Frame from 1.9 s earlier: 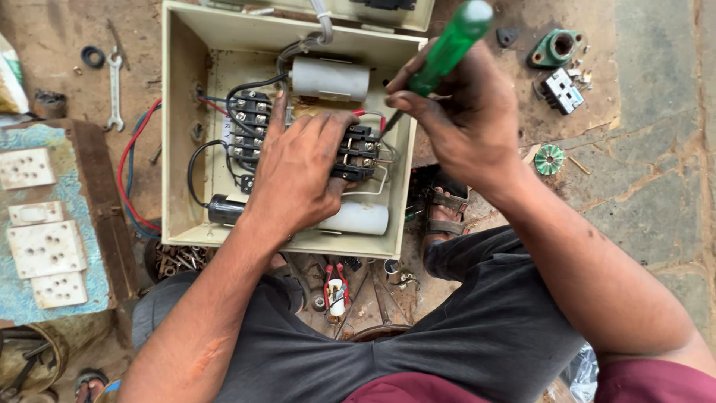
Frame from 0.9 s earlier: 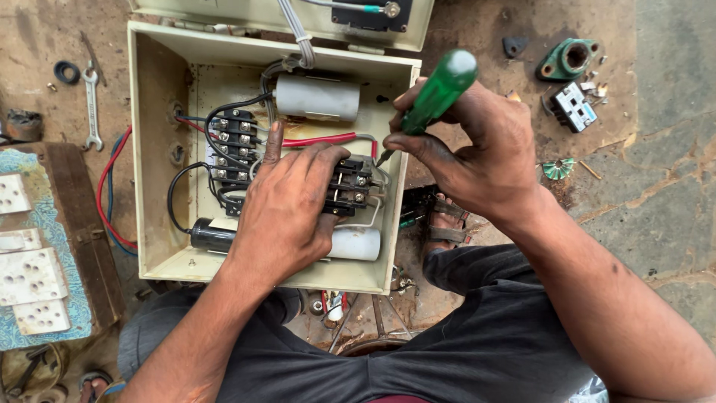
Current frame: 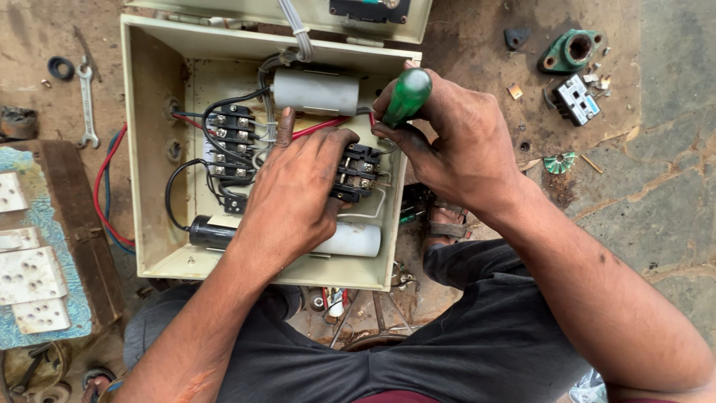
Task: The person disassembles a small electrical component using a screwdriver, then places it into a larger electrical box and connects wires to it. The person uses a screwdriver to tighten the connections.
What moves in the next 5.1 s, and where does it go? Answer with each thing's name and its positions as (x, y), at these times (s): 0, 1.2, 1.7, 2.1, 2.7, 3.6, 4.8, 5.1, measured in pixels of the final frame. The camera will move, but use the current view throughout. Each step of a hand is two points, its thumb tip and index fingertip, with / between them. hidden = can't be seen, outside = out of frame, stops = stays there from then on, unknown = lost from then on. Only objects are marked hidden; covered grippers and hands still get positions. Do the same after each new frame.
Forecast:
green-handled screwdriver: (397, 112) (410, 114) (401, 119) (404, 116) (396, 118) (420, 88) (402, 98) (402, 108)
left hand: (320, 199)/(347, 133) (315, 185)/(342, 126) (321, 186)/(344, 124) (324, 189)/(340, 126) (329, 196)/(337, 128) (326, 199)/(340, 132) stops
right hand: (377, 132)/(385, 108) (383, 133)/(403, 95) (384, 141)/(387, 97) (385, 138)/(390, 96) (382, 138)/(387, 91) (392, 114)/(446, 20) (390, 121)/(422, 56) (388, 125)/(421, 71)

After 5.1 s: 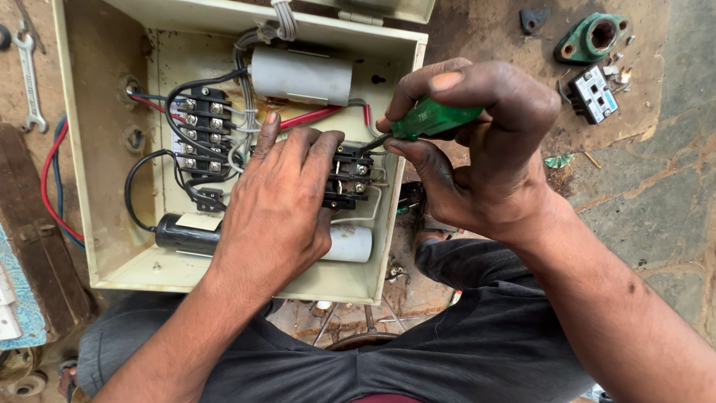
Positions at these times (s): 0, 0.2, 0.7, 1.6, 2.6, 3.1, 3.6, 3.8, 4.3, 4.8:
green-handled screwdriver: (412, 123) (387, 155) (398, 164) (393, 167) (389, 165) (380, 187) (414, 206) (407, 223) (440, 213) (514, 231)
black contactor block: (347, 177) (346, 177) (341, 181) (341, 181) (341, 181) (339, 186) (355, 197) (360, 201) (348, 205) (340, 203)
left hand: (309, 204)/(329, 132) (304, 202)/(328, 132) (305, 207)/(323, 134) (304, 208)/(323, 137) (304, 210)/(322, 135) (300, 214)/(316, 142) (313, 220)/(333, 154) (317, 227)/(337, 158) (334, 232)/(327, 153) (307, 249)/(284, 165)
right hand: (391, 136)/(442, 84) (391, 164)/(397, 132) (389, 207)/(377, 180) (389, 187)/(413, 113) (389, 195)/(400, 122) (376, 198)/(388, 146) (392, 206)/(413, 171) (423, 222)/(416, 187) (435, 211)/(442, 176) (357, 239)/(359, 161)

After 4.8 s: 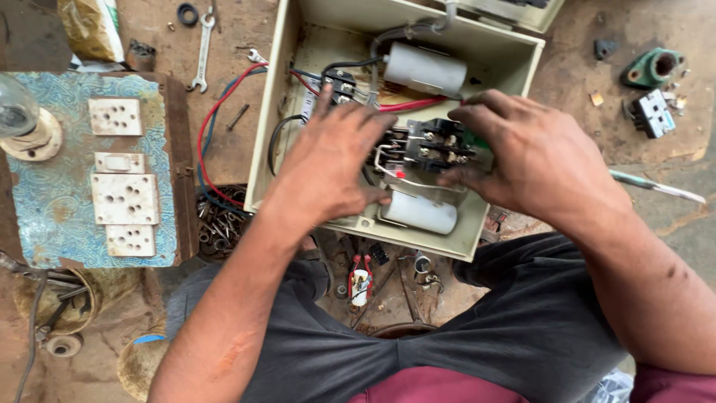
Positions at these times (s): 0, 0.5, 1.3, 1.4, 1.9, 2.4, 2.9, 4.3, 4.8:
green-handled screwdriver: (599, 172) (582, 164) (552, 167) (551, 167) (523, 123) (705, 103) (569, 72) (514, 88) (512, 76)
left hand: (387, 194)/(388, 113) (372, 184)/(377, 111) (371, 181)/(374, 113) (372, 181)/(375, 112) (401, 191)/(401, 98) (411, 184)/(428, 109) (408, 179)/(429, 109) (406, 175)/(425, 102) (407, 170)/(425, 97)
right hand: (445, 179)/(461, 110) (437, 184)/(448, 114) (428, 176)/(442, 116) (428, 175)/(443, 115) (463, 138)/(483, 84) (664, 121)/outside (530, 83)/(596, 46) (494, 114)/(529, 50) (514, 121)/(519, 69)

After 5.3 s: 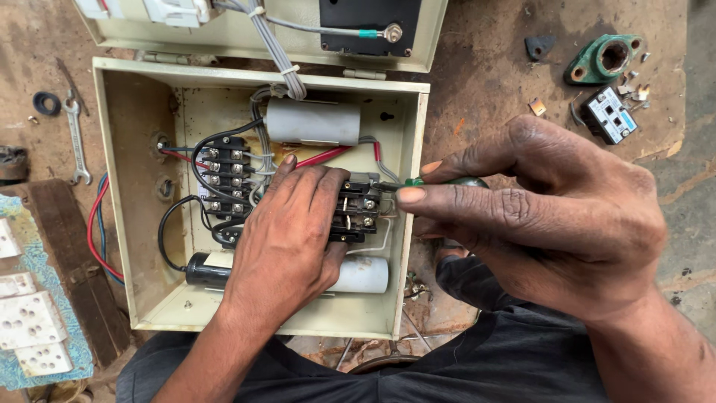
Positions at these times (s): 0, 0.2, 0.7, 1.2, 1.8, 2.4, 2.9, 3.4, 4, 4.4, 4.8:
green-handled screwdriver: (416, 185) (409, 195) (410, 190) (404, 215) (513, 227) (504, 257) (522, 250) (514, 248) outside outside outside
black relay with red button: hidden hidden hidden hidden (323, 238) (316, 240) (305, 240) (302, 237) (306, 241) (303, 222) (308, 227)
black contactor block: (356, 210) (353, 212) (357, 214) (350, 223) (375, 226) (360, 223) (367, 220) (357, 221) (416, 275) stops
left hand: (336, 244)/(339, 170) (336, 245)/(337, 172) (341, 252)/(339, 175) (346, 257)/(335, 180) (334, 282)/(309, 199) (321, 279)/(298, 206) (313, 280)/(286, 203) (314, 279)/(283, 201) (327, 271)/(304, 200) (326, 242)/(283, 171) (330, 247)/(295, 168)
right hand: (425, 231)/(419, 190) (431, 222)/(419, 177) (438, 202)/(419, 156) (432, 216)/(424, 190) (471, 236)/(491, 159) (375, 261)/(375, 164) (384, 261)/(382, 176) (379, 253)/(375, 173) (672, 122)/(706, 116) outside outside

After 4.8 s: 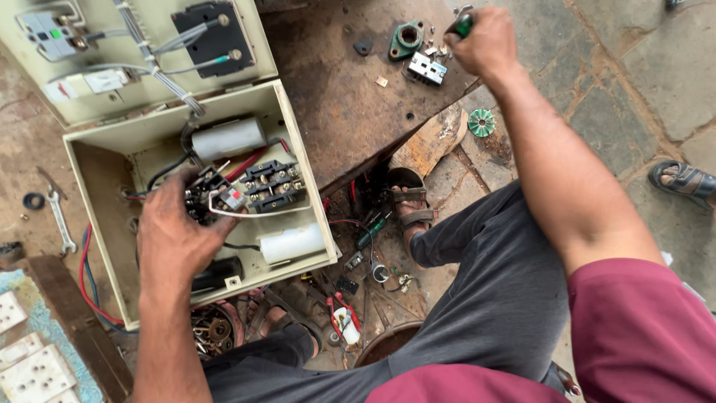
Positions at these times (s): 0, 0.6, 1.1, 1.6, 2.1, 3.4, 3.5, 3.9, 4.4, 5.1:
green-handled screwdriver: (463, 25) (469, 53) (374, 252) (399, 291) (381, 315) (251, 326) (248, 328) (253, 333) (251, 326) (322, 227)
left hand: (240, 213)/(199, 171) (208, 229)/(163, 204) (289, 255)/(294, 236) (284, 274)/(298, 270) (334, 288)/(326, 285) (125, 347)/(148, 329) (115, 351)/(134, 330) (123, 354)/(147, 345) (153, 331)/(180, 322) (147, 283)/(160, 271)
right hand: (451, 38)/(457, 34) (437, 27)/(440, 21) (333, 275)/(311, 262) (358, 344)/(346, 308) (397, 345)/(368, 309) (334, 289)/(318, 274) (331, 292)/(314, 277) (333, 306)/(320, 288) (313, 307)/(318, 300) (354, 244)/(345, 218)

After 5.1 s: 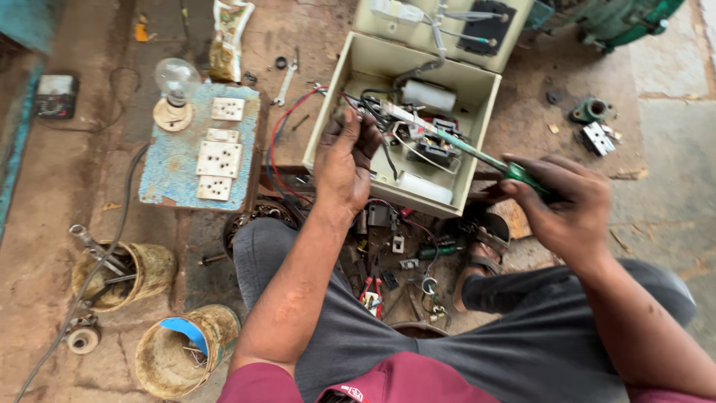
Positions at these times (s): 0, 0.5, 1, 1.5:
green-handled screwdriver: (487, 159) (473, 156) (470, 158) (501, 136)
left hand: (348, 115)/(356, 116) (356, 118)/(362, 120) (358, 115)/(364, 118) (385, 101)/(388, 108)
right hand: (502, 184)/(506, 165) (496, 174)/(510, 151) (499, 175)/(502, 157) (526, 154)/(545, 134)

